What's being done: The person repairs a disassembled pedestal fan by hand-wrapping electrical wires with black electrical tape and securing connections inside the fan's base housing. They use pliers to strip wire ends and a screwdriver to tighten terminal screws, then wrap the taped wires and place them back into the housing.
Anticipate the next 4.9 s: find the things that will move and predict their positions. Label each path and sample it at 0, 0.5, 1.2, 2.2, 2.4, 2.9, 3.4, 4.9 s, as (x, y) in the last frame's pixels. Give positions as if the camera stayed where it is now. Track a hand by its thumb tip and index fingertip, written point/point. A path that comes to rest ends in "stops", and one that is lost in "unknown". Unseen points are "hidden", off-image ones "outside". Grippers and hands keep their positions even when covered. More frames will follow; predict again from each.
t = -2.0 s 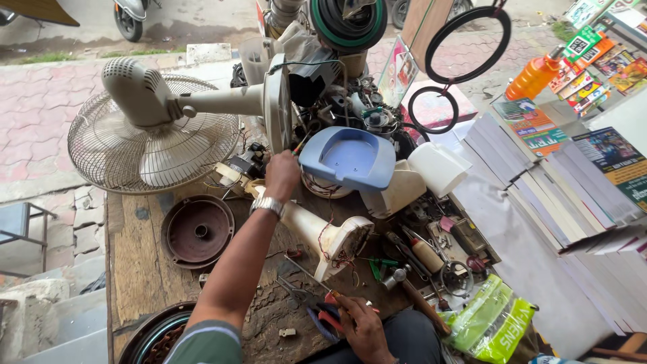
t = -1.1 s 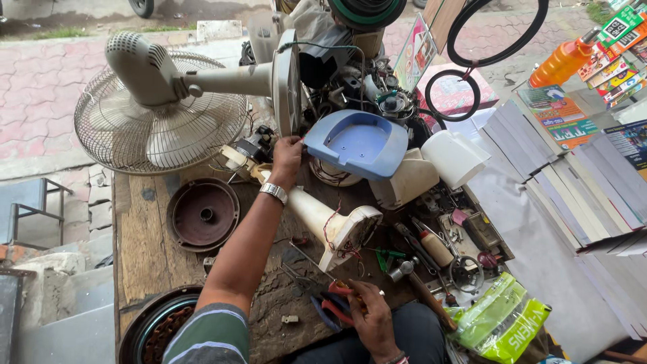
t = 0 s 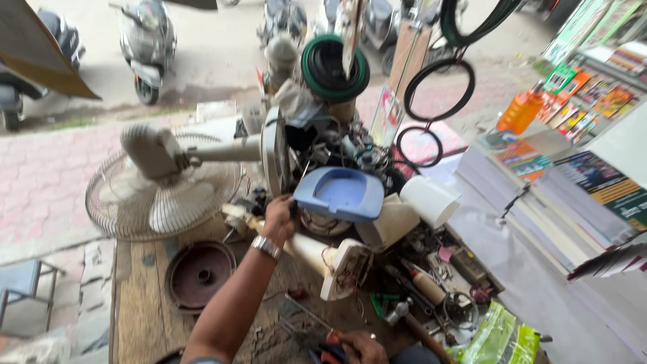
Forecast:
red and green handled screwdriver: (300, 184) (285, 233) outside outside outside outside stops
orange handled screwdriver: (331, 332) outside outside outside stops
cream fan stand with wired base: (320, 255) (336, 279) (351, 287) stops
small black capacitor: hidden hidden outside outside outside outside outside (372, 213)
left hand: (295, 189)/(299, 184) (277, 251)/(282, 241) outside outside outside outside outside outside
right hand: (344, 342)/(341, 334) outside outside outside outside outside outside outside

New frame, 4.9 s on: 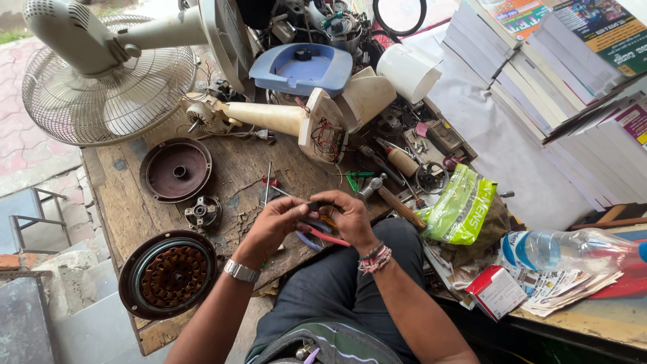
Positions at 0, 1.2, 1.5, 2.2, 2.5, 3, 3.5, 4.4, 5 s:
roll of black electrical tape: (315, 207) (343, 176) (345, 174) (341, 176) (338, 185) (336, 188) (336, 188) (333, 196) (333, 182)
left hand: (302, 209)/(309, 209) (339, 184)/(343, 177) (340, 182)/(343, 176) (345, 190)/(345, 180) (341, 197)/(343, 188) (339, 202)/(339, 193) (339, 202)/(338, 193) (338, 210)/(332, 200) (336, 198)/(333, 187)
right hand: (322, 208)/(315, 198) (353, 185)/(353, 170) (351, 184)/(352, 169) (351, 186)/(352, 180) (349, 193)/(351, 188) (344, 197)/(349, 191) (347, 195)/(349, 188) (345, 198)/(346, 193) (343, 192)/(346, 178)

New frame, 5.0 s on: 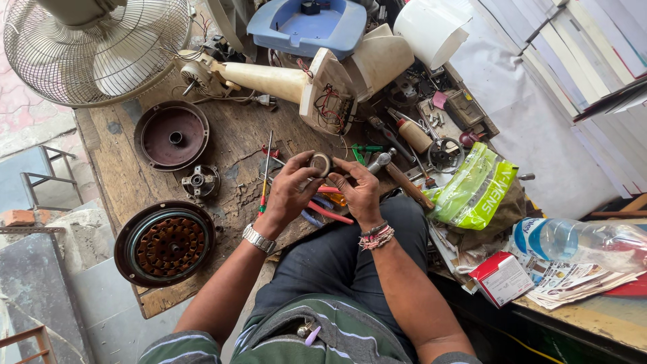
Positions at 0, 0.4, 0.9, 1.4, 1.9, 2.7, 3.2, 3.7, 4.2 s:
roll of black electrical tape: (319, 165) (322, 166) (323, 178) (309, 190) (293, 182) hidden hidden hidden hidden
left hand: (322, 183)/(320, 170) (321, 184)/(322, 172) (323, 188)/(313, 190) (318, 199)/(308, 203) (307, 184)/(300, 184) (353, 216)/(347, 211) (316, 185)/(313, 187) (301, 189)/(302, 163) (302, 102)/(294, 105)
right hand: (331, 177)/(334, 161) (332, 178)/(334, 175) (336, 171)/(338, 169) (353, 171)/(353, 169) (353, 181)/(352, 179) (343, 215)/(346, 205) (328, 231)/(330, 232) (326, 206)/(330, 184) (308, 107)/(352, 63)

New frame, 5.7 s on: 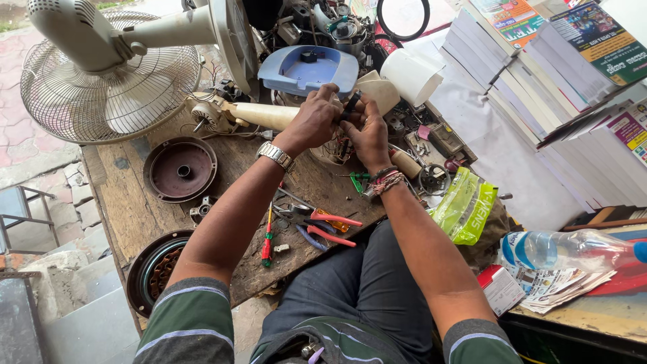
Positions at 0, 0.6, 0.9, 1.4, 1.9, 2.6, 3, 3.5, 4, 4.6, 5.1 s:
strip of black tape: (352, 103) (352, 111) (357, 117) (345, 128) (343, 128) (340, 127) (344, 121) hidden hidden (360, 114) (353, 120)
right hand: (341, 123)/(354, 94) (344, 125)/(359, 102) (349, 125)/(375, 115) (348, 130)/(348, 122) (350, 128)/(351, 126) (343, 129)/(349, 124) (347, 121)/(350, 122) (357, 111)/(361, 110) (341, 129)/(343, 130) (355, 120)/(355, 122) (343, 126)/(350, 122)

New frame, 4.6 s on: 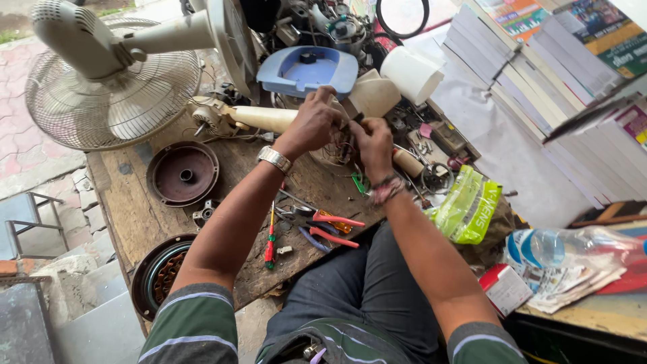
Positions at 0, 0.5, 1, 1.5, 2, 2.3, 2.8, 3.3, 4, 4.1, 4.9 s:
strip of black tape: (357, 119) (350, 125) (342, 131) (342, 127) hidden hidden hidden (342, 129) hidden hidden hidden
right hand: (352, 125)/(352, 127) (341, 131)/(348, 126) (346, 135)/(350, 123) (348, 132)/(351, 125) (353, 138)/(352, 126) (348, 133)/(346, 128) (346, 129)/(345, 123) (341, 133)/(346, 118) (347, 122)/(346, 116) stops

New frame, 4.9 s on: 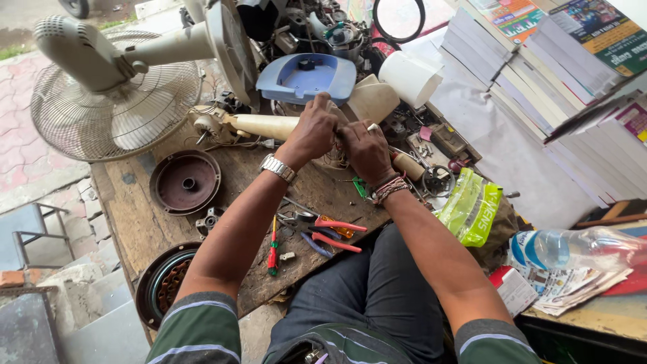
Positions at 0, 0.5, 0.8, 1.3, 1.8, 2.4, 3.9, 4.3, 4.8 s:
roll of black electrical tape: hidden hidden hidden hidden hidden hidden (334, 198) (349, 199) (336, 195)
left hand: (328, 130)/(336, 127) (329, 132)/(331, 130) (331, 134)/(335, 130) (334, 135)/(344, 130) (338, 138)/(344, 135) (341, 138)/(350, 133) (334, 213)/(333, 202) (349, 216)/(351, 204) (347, 199)/(338, 203)
right hand: (346, 138)/(343, 128) (347, 131)/(344, 127) (337, 139)/(338, 135) (349, 138)/(348, 138) (343, 144)/(344, 143) (350, 168)/(350, 157) (360, 199)/(357, 192) stops

